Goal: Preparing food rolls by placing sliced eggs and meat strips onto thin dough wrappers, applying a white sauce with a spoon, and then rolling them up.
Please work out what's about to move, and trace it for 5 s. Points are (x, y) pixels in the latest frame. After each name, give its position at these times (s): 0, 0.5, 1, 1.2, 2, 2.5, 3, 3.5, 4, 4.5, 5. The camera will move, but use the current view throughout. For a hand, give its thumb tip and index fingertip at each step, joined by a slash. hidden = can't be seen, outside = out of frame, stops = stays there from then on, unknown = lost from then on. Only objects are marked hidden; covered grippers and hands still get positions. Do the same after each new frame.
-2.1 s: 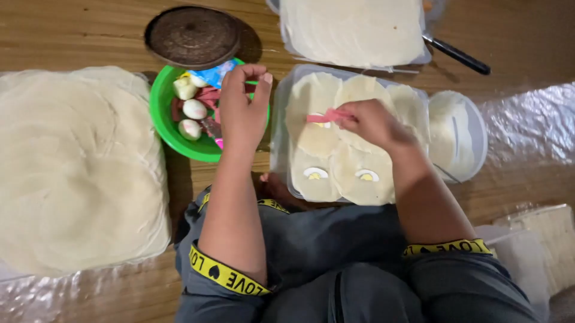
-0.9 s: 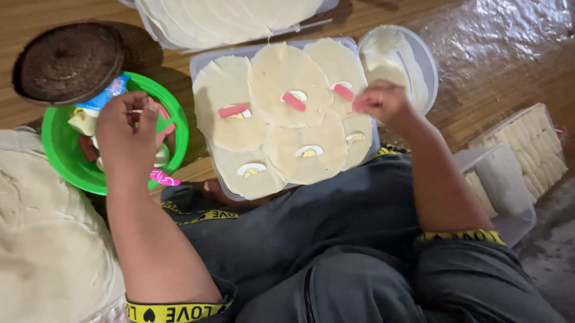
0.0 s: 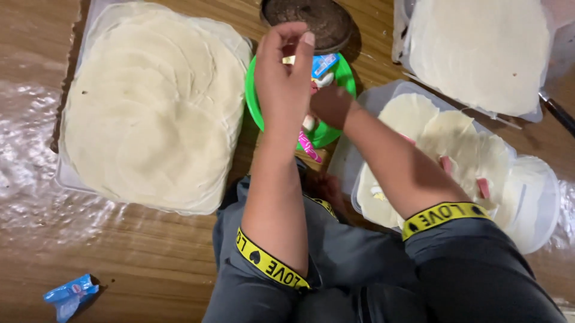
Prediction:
metal spoon: (556, 266) (556, 266) (556, 266) (556, 266) (556, 266) (556, 266) (556, 266) (556, 266) (545, 245) (537, 231) (533, 249)
pink meat strip: hidden hidden (314, 130) (372, 151) (387, 205) stops
pink meat strip: hidden hidden hidden (384, 150) (437, 227) stops
pink meat strip: hidden hidden hidden hidden (442, 227) (458, 237) (476, 247) stops
left hand: (309, 42)/(306, 31) (299, 30)/(298, 20) (314, 45)/(313, 39) (330, 55)/(330, 46) (379, 85)/(380, 82) (384, 83)/(385, 77) (405, 109)/(417, 96) (419, 177)/(427, 157) (421, 172)/(434, 151) (450, 164)/(455, 157) (419, 136)/(421, 130)
right hand: (316, 110)/(322, 108) (320, 122)/(320, 114) (325, 129)/(328, 127) (390, 163)/(394, 154) (452, 245)/(456, 239) (490, 205)/(493, 208) (486, 197)/(494, 190) (481, 155)/(479, 143) (556, 235)/(550, 237) (518, 236)/(514, 229) (521, 259)/(511, 251)

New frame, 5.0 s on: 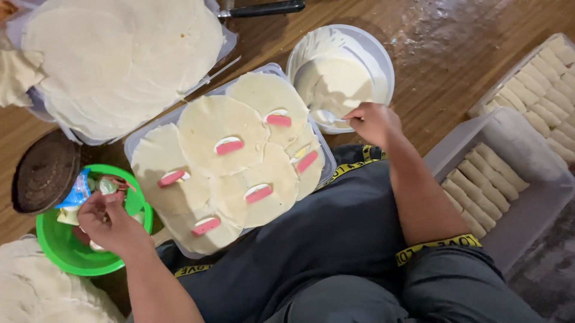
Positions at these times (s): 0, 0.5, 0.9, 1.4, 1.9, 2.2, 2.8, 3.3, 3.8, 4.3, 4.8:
metal spoon: (332, 118) (284, 120) (337, 117) (336, 120) (256, 115) (341, 120) (311, 150) (308, 131) (352, 116) (327, 148) (367, 92)
left hand: (109, 199)/(100, 198) (106, 199)/(90, 197) (111, 198)/(101, 195) (107, 196)/(101, 195) (87, 211)/(76, 209) (70, 219)/(51, 212) outside (10, 251)/outside (38, 225)/(41, 222) (57, 215)/(52, 214) (51, 220)/(57, 225)
right hand: (355, 122)/(347, 121) (317, 121)/(312, 119) (356, 107)/(351, 112) (367, 124)/(363, 120) (296, 115)/(291, 113) (362, 111)/(359, 113) (349, 142)/(345, 139) (351, 125)/(349, 123) (376, 109)/(371, 111) (365, 150)/(356, 143) (384, 80)/(391, 79)

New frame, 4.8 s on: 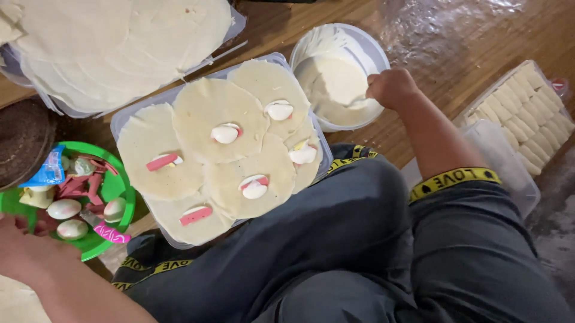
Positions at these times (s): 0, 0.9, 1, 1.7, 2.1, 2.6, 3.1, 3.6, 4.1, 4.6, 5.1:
metal spoon: (359, 100) (166, 177) (132, 193) (363, 115) (346, 133) (197, 232) (198, 200) (343, 132) (315, 157) (305, 158) (249, 212)
left hand: (6, 219)/(14, 225) outside outside (23, 212)/(16, 211) (26, 214)/(19, 211) (16, 221)/(12, 214) (19, 223)/(9, 216) (30, 209)/(21, 209) (33, 207)/(30, 206) (29, 213)/(26, 211) (26, 215)/(21, 213)
right hand: (373, 90)/(379, 89) (215, 165)/(209, 160) (189, 174)/(182, 171) (380, 102)/(389, 100) (370, 133)/(370, 131) (244, 217)/(235, 211) (254, 187)/(248, 182) (362, 121)/(367, 124) (345, 157)/(342, 151) (341, 160)/(335, 151) (293, 204)/(284, 200)

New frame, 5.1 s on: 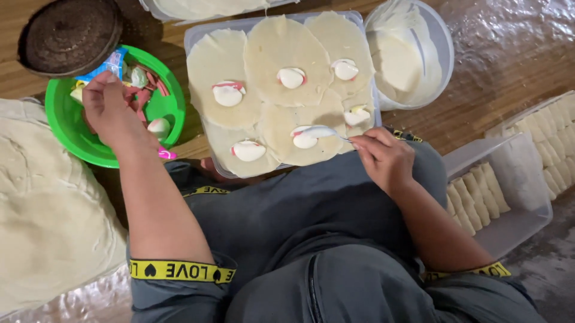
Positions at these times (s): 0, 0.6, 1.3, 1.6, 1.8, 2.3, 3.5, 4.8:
metal spoon: (331, 134) (370, 85) (401, 75) (381, 65) (362, 58) (358, 40) (388, 89) (388, 89)
thin round dough wrapper: (287, 62) (287, 62) (287, 62) (287, 62) (287, 62) (287, 62) (268, 68) (274, 59)
left hand: (112, 81)/(109, 77) (115, 84)/(112, 79) (125, 79)/(121, 75) (124, 78)/(119, 73) (122, 79)/(115, 73) (227, 93)/(220, 78) (251, 68)/(247, 64) (269, 89)/(267, 64)
right hand: (360, 146)/(354, 139) (391, 107)/(394, 106) (424, 88)/(423, 90) (403, 78)/(401, 74) (387, 73)/(382, 68) (384, 63)/(380, 60) (285, 63)/(282, 60) (286, 76)/(283, 55)

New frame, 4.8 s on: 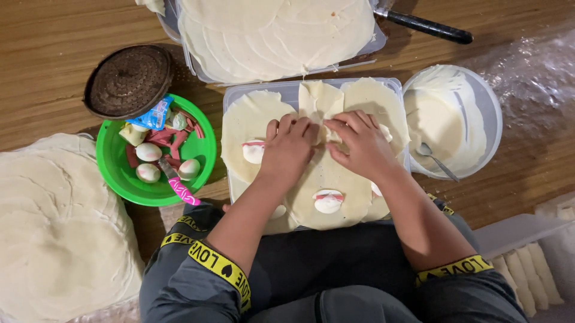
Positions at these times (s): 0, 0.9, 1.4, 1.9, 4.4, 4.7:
thin round dough wrapper: (321, 117) (320, 107) (318, 99) (318, 96) (431, 288) (422, 283)
left hand: (312, 151)/(313, 128) (306, 112)/(304, 102) (309, 108)/(308, 94) (305, 102)/(307, 93) unknown
right hand: (330, 142)/(329, 124) (344, 117)/(342, 105) (336, 113)/(332, 93) (335, 106)/(331, 85) (474, 309)/(467, 303) (456, 305)/(448, 291)

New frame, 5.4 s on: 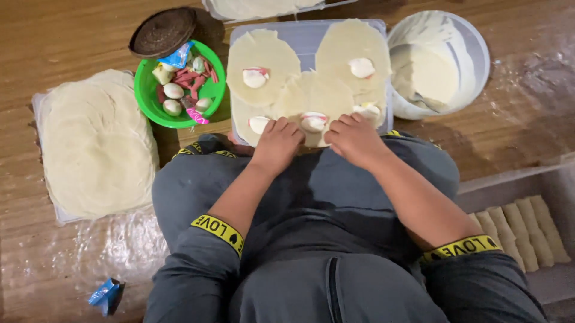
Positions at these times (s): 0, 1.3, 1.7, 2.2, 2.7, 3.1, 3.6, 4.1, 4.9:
thin round dough wrapper: (314, 112) (324, 109) (313, 108) (314, 109) (314, 104) (313, 98) (302, 90) (320, 89) (313, 76)
left hand: (300, 145)/(300, 136) (302, 122)/(304, 112) (300, 131)/(299, 107) (299, 127)/(300, 113) (301, 99)/(295, 92) (293, 93)/(293, 87) (174, 48)/(159, 43) (296, 87)/(297, 76) (286, 58)/(286, 56)
right hand: (333, 150)/(335, 140) (334, 106)/(331, 103) (313, 117)/(310, 108) (309, 120)/(308, 105) (315, 99)/(315, 92) (319, 82)/(319, 79) (309, 79)/(300, 71) (318, 85)/(321, 77) (317, 58)/(315, 54)

